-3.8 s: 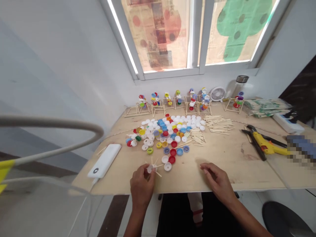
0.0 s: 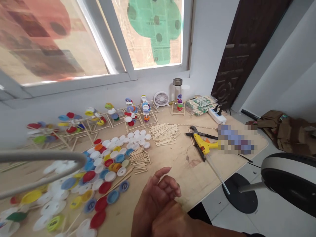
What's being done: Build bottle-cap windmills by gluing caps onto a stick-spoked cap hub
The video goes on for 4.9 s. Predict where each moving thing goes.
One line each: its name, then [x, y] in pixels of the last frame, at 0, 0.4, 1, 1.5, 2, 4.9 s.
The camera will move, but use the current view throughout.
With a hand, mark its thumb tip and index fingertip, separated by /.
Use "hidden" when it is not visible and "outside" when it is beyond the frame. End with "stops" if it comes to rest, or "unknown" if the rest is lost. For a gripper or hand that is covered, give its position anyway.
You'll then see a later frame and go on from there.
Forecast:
bare wooden stick stand: [79, 140] [79, 140] [79, 140] [79, 140] [79, 140] [68, 133]
left hand: [155, 177]/[169, 171] [145, 184]/[157, 177] outside outside outside [65, 143]/[60, 142]

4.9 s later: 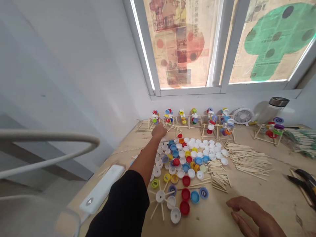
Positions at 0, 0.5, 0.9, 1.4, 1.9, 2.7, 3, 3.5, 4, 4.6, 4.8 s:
white cap hub with stick spokes: [160, 196] [160, 196] [160, 196] [160, 196] [160, 196] [139, 204] [136, 202] [130, 205] stops
bare wooden stick stand: [169, 123] [171, 125] [173, 129] stops
long wooden sticks: [197, 186] [197, 186] [197, 186] [197, 186] [197, 186] [197, 186] [197, 186] [197, 186] [189, 188] [203, 186] [208, 185]
light blue bottle cap: [195, 197] [195, 197] [195, 197] [195, 197] [195, 197] [195, 197] [195, 197] [195, 197] [194, 204] [191, 206] [192, 207]
left hand: [167, 129]/[164, 127] [167, 131]/[163, 129] [169, 130]/[165, 129] [168, 145]/[168, 143] [170, 224]/[170, 209] [138, 208]/[139, 198] [144, 209]/[145, 192] [180, 225]/[181, 205] [191, 215]/[195, 213] [188, 216]/[193, 215] [188, 217]/[193, 215]

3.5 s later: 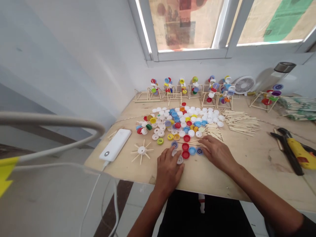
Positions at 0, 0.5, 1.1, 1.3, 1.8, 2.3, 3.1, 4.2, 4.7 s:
windmill wheel with multicolored caps: [145, 125] [145, 125] [145, 125] [145, 125] [145, 125] [145, 125] [145, 126] [139, 138] [138, 142]
long wooden sticks: [193, 144] [187, 144] [199, 141] [204, 140] [215, 139] [222, 139] stops
red bottle cap: [186, 155] hidden hidden hidden hidden [179, 148] stops
red bottle cap: [186, 147] [186, 147] [184, 148] [184, 148] [184, 144] [181, 142] stops
white bottle cap: [180, 160] hidden hidden hidden hidden hidden [173, 156] stops
left hand: [181, 164]/[182, 153] [189, 158]/[192, 157] [187, 159]/[191, 158] [187, 159]/[191, 159] [188, 154]/[191, 151] [182, 150]/[186, 147] [138, 122]/[139, 119] [131, 136]/[131, 138] [129, 148]/[129, 144]
right hand: [202, 148]/[198, 144] [195, 142]/[195, 143] [191, 145]/[190, 144] [205, 141]/[203, 141] [222, 139]/[222, 140] [206, 159]/[202, 155] [207, 171]/[203, 166] stops

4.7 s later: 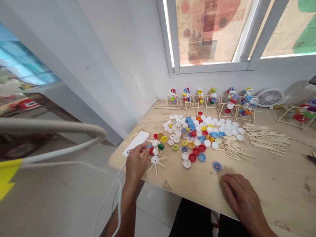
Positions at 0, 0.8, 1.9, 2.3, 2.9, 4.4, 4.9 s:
white cap hub with stick spokes: [155, 160] [170, 164] [176, 158] [172, 157] [202, 172] [203, 176] [203, 168]
blue cap with printed logo: [217, 166] [217, 166] [217, 165] [218, 165] [220, 181] [229, 179] [222, 169]
left hand: [148, 149]/[148, 145] [170, 166]/[168, 163] [175, 163]/[175, 154] [173, 160]/[169, 150] [201, 180]/[197, 167] [206, 183]/[198, 172] [205, 174]/[197, 164]
right hand: [224, 185]/[221, 181] [227, 185]/[222, 180] [217, 167]/[215, 162] [219, 167]/[215, 160] [222, 187]/[216, 175] [227, 184]/[226, 174] [225, 175]/[217, 164]

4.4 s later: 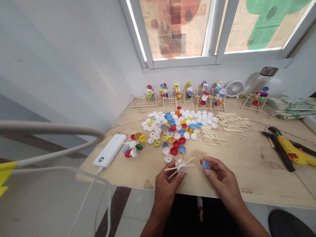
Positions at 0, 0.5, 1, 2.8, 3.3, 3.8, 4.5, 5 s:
white cap hub with stick spokes: [181, 167] [179, 160] [178, 159] [179, 161] [178, 159] [179, 159] [200, 178] [200, 179]
blue cap with printed logo: [205, 164] [200, 157] stops
yellow hot glue gun: [290, 149] [290, 149] [291, 149] [291, 154] [230, 174] [224, 179] [238, 171] [249, 185]
left hand: [185, 173]/[178, 164] [184, 165]/[177, 157] [183, 164]/[177, 159] [183, 164]/[178, 158] [182, 163]/[176, 159] [183, 161]/[178, 158] [195, 183]/[206, 182] [187, 190]/[188, 166]
right hand: [204, 169]/[203, 160] [203, 161]/[195, 153] [307, 162]/[300, 151] [281, 166]/[272, 153] [226, 185]/[217, 172] [217, 185]/[213, 181] [212, 171]/[214, 168] [214, 176]/[217, 175]

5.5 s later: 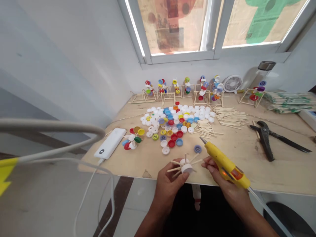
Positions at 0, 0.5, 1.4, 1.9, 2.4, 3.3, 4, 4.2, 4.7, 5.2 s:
white cap hub with stick spokes: [186, 167] [181, 158] [184, 160] [184, 160] [184, 160] [179, 160] [177, 158] [176, 159] [177, 161] [181, 161]
blue cap with printed logo: [198, 149] [198, 149] [198, 149] [198, 149] [198, 149] [198, 149] [198, 149] [198, 149] [197, 149] [206, 148]
yellow hot glue gun: [226, 165] [223, 173] [215, 174] [217, 174] [217, 175] [284, 147] [275, 142] [272, 142] stops
left hand: [190, 173]/[185, 163] [185, 163]/[181, 154] [182, 165]/[182, 153] [182, 165]/[184, 154] [182, 166]/[183, 155] [183, 165]/[176, 155] [179, 162]/[175, 155] [178, 162]/[174, 155] [179, 165]/[176, 156] [184, 165]/[180, 157]
right hand: [209, 165]/[209, 163] [211, 175]/[215, 182] [208, 173]/[214, 182] [210, 173]/[215, 180] [213, 173]/[215, 180] [278, 150]/[283, 149] [285, 158]/[283, 140] [224, 156]/[221, 149] [198, 152]/[196, 148] [207, 149]/[202, 146]

